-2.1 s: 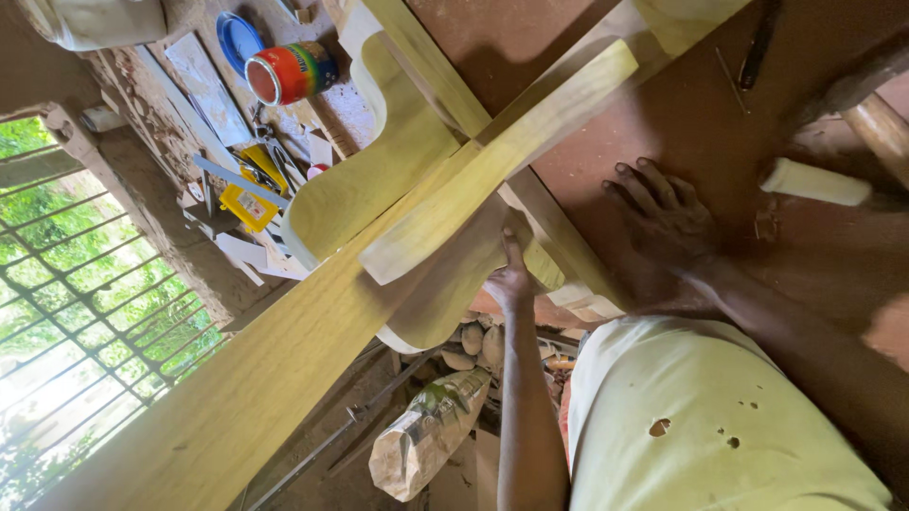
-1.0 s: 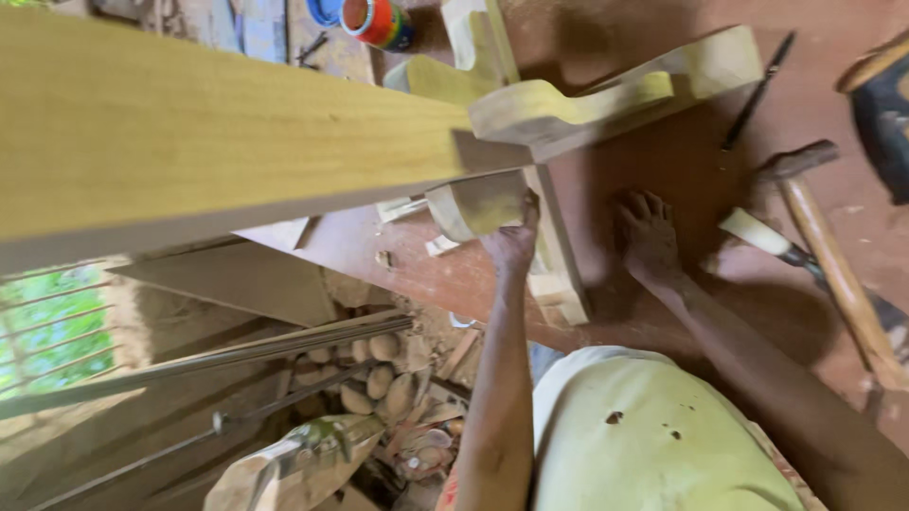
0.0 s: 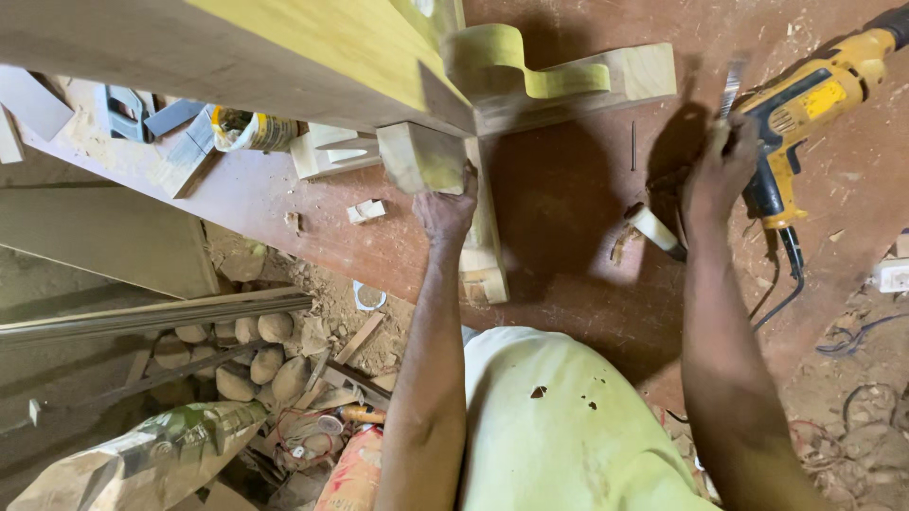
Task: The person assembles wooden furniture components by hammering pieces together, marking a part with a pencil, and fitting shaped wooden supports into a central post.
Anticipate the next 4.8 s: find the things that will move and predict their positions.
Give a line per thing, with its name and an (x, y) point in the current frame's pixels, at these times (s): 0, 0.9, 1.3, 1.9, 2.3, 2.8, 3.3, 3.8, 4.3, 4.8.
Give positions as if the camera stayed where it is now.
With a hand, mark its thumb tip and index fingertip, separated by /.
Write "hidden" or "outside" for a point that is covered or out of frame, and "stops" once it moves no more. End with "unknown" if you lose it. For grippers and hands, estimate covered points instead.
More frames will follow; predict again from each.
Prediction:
curved wooden support: (425, 158) (453, 142) (511, 125) (530, 114) (445, 152) (373, 199) (360, 205) (363, 214) stops
black and yellow pencil: (729, 94) (537, 171) (562, 187) (589, 188) (540, 164) (520, 141) (519, 117) (515, 116) (513, 112) (511, 128)
left hand: (471, 163)/(447, 166) (483, 177)/(463, 174) (504, 177)/(456, 149) (518, 170)/(471, 160) (476, 173)/(451, 164) (440, 178)/(414, 182) (437, 181)/(408, 186) (439, 185)/(406, 194) (436, 189)/(405, 192) (436, 192)/(399, 200)
right hand: (725, 132)/(723, 136) (556, 178)/(557, 162) (588, 196)/(586, 196) (620, 199)/(620, 189) (560, 171)/(564, 158) (511, 149)/(515, 148) (493, 136)/(491, 126) (491, 139)/(489, 129) (491, 145)/(485, 132) (488, 155)/(485, 142)

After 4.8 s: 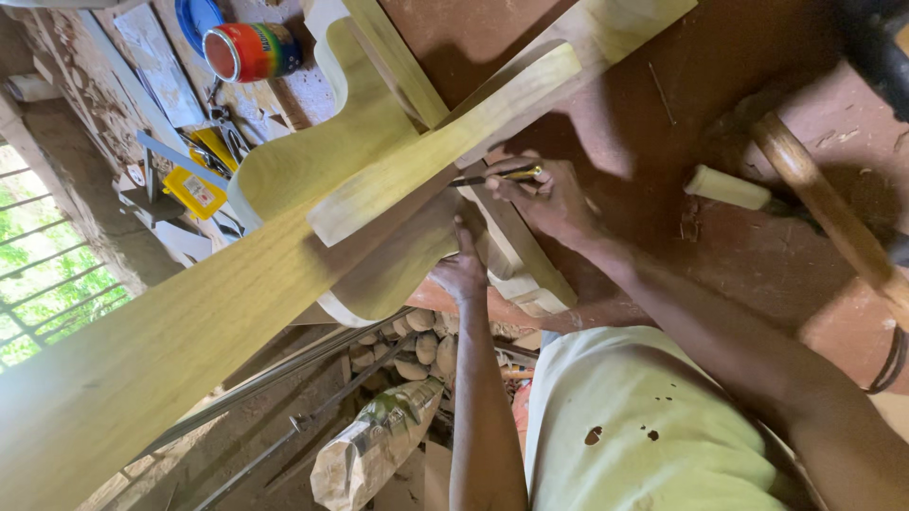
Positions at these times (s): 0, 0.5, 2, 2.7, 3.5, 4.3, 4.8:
curved wooden support: (398, 264) (399, 266) (404, 270) (408, 273) (419, 241) (524, 125) (528, 112)
black and yellow pencil: (497, 176) (492, 184) (477, 199) (482, 200) (502, 175) (500, 287) (296, 230)
left hand: (460, 218)/(430, 228) (461, 218)/(441, 224) (468, 221)/(438, 232) (477, 226)/(458, 214) (465, 208)/(442, 209) (534, 179)/(474, 170) (545, 175)/(490, 165)
right hand: (492, 187)/(488, 172) (492, 195)/(486, 181) (477, 212)/(467, 197) (484, 208)/(474, 197) (511, 181)/(505, 168) (495, 292)/(505, 277) (311, 244)/(299, 225)

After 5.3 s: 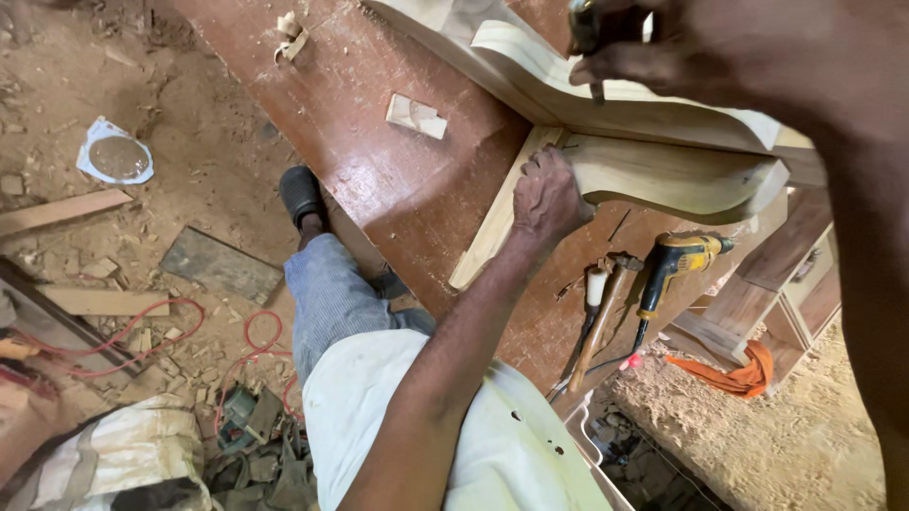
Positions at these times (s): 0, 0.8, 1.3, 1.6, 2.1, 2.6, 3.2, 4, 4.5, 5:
curved wooden support: (675, 177) (635, 170) (631, 177) (621, 178) (635, 176) (640, 172) (644, 168) (638, 177) (641, 178) (632, 165)
left hand: (591, 202)/(543, 152) (575, 175)/(550, 154) (607, 177)/(554, 154) (623, 184)/(551, 142) (597, 171)/(552, 145) (588, 179)/(555, 145) (610, 171)/(547, 142) (589, 180)/(548, 151) (578, 180)/(546, 146) (573, 175)/(550, 152)
right hand: (654, 78)/(646, 59) (562, 91)/(583, 102) (573, 94)/(600, 94) (557, 108)/(583, 103) (577, 112)/(599, 102) (604, 86)/(611, 72) (590, 99)/(615, 96) (562, 105)/(589, 91) (570, 78)/(573, 70) (663, 99)/(704, 111)

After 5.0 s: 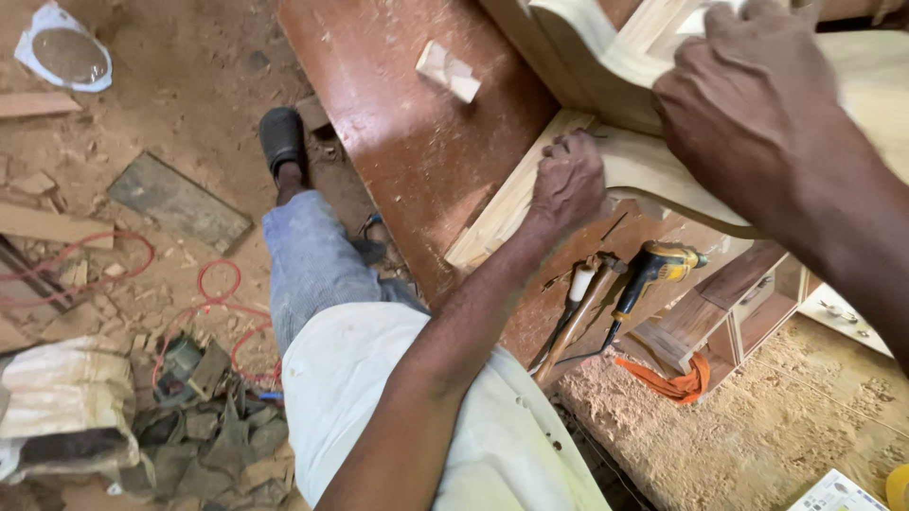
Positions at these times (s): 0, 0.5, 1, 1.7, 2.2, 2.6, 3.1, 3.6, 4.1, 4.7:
curved wooden support: (653, 173) (673, 185) (613, 185) (615, 199) (644, 218) (623, 166) (633, 63) (567, 233) (518, 237) (543, 229)
black and yellow pencil: hidden (752, 162) hidden hidden hidden (517, 443) (506, 479) (524, 444) (538, 478) (567, 362)
left hand: (593, 173)/(573, 146) (601, 200)/(565, 148) (593, 195)/(570, 149) (581, 206)/(564, 155) (605, 218)/(559, 156) (598, 198)/(577, 135) (592, 149)/(577, 106) (544, 307)/(514, 263) (510, 285)/(495, 252) (484, 286)/(518, 243)
right hand: (717, 111)/(756, 129) (816, 187)/(809, 160) (640, 135)/(649, 141) (696, 195)/(703, 197) (650, 436)/(651, 423) (528, 474)/(535, 449) (516, 505)/(518, 487) (545, 488)/(543, 469) outside/(556, 492) (591, 401)/(602, 384)

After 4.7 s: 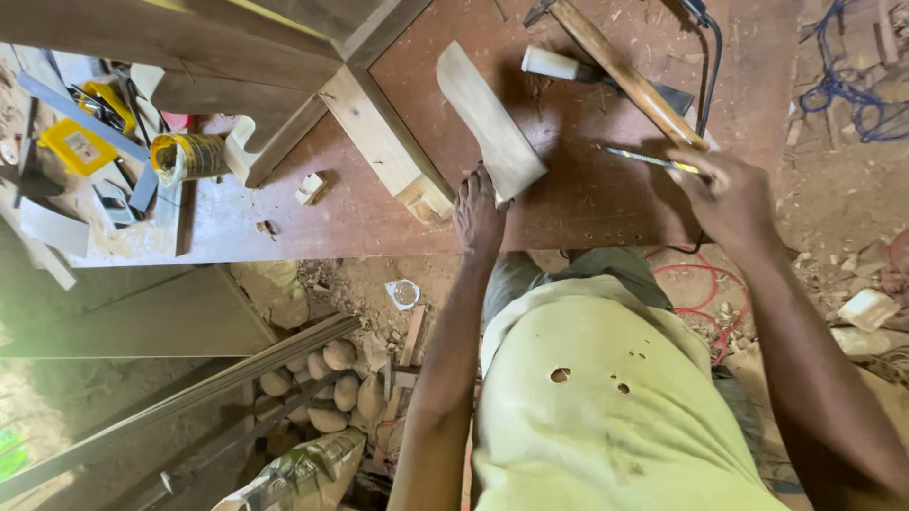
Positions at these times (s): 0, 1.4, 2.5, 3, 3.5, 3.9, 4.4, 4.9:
curved wooden support: (491, 128) (439, 107) stops
black and yellow pencil: (653, 160) (532, 8) hidden hidden hidden hidden hidden hidden
wooden-handled hammer: (622, 74) (614, 72) (696, 199) (726, 244) (719, 262) (724, 263) (727, 226) (702, 201)
white-handled chisel: (582, 71) (592, 104) (652, 236) (687, 261) (681, 275) (685, 270) (688, 237) (664, 211)
left hand: (509, 204)/(479, 163) (477, 372)/(479, 372) (458, 365)/(467, 351) (463, 392)/(479, 379) (468, 407)/(477, 388) (452, 376)/(453, 363) (411, 371)/(410, 367) (363, 402)/(369, 402)
right hand: (679, 175)/(670, 149) (621, 128)/(643, 92) (674, 251)/(682, 234) (696, 296)/(700, 281) (693, 301)/(705, 283) (698, 298)/(709, 271) (696, 260)/(708, 246) (683, 238)/(692, 220)

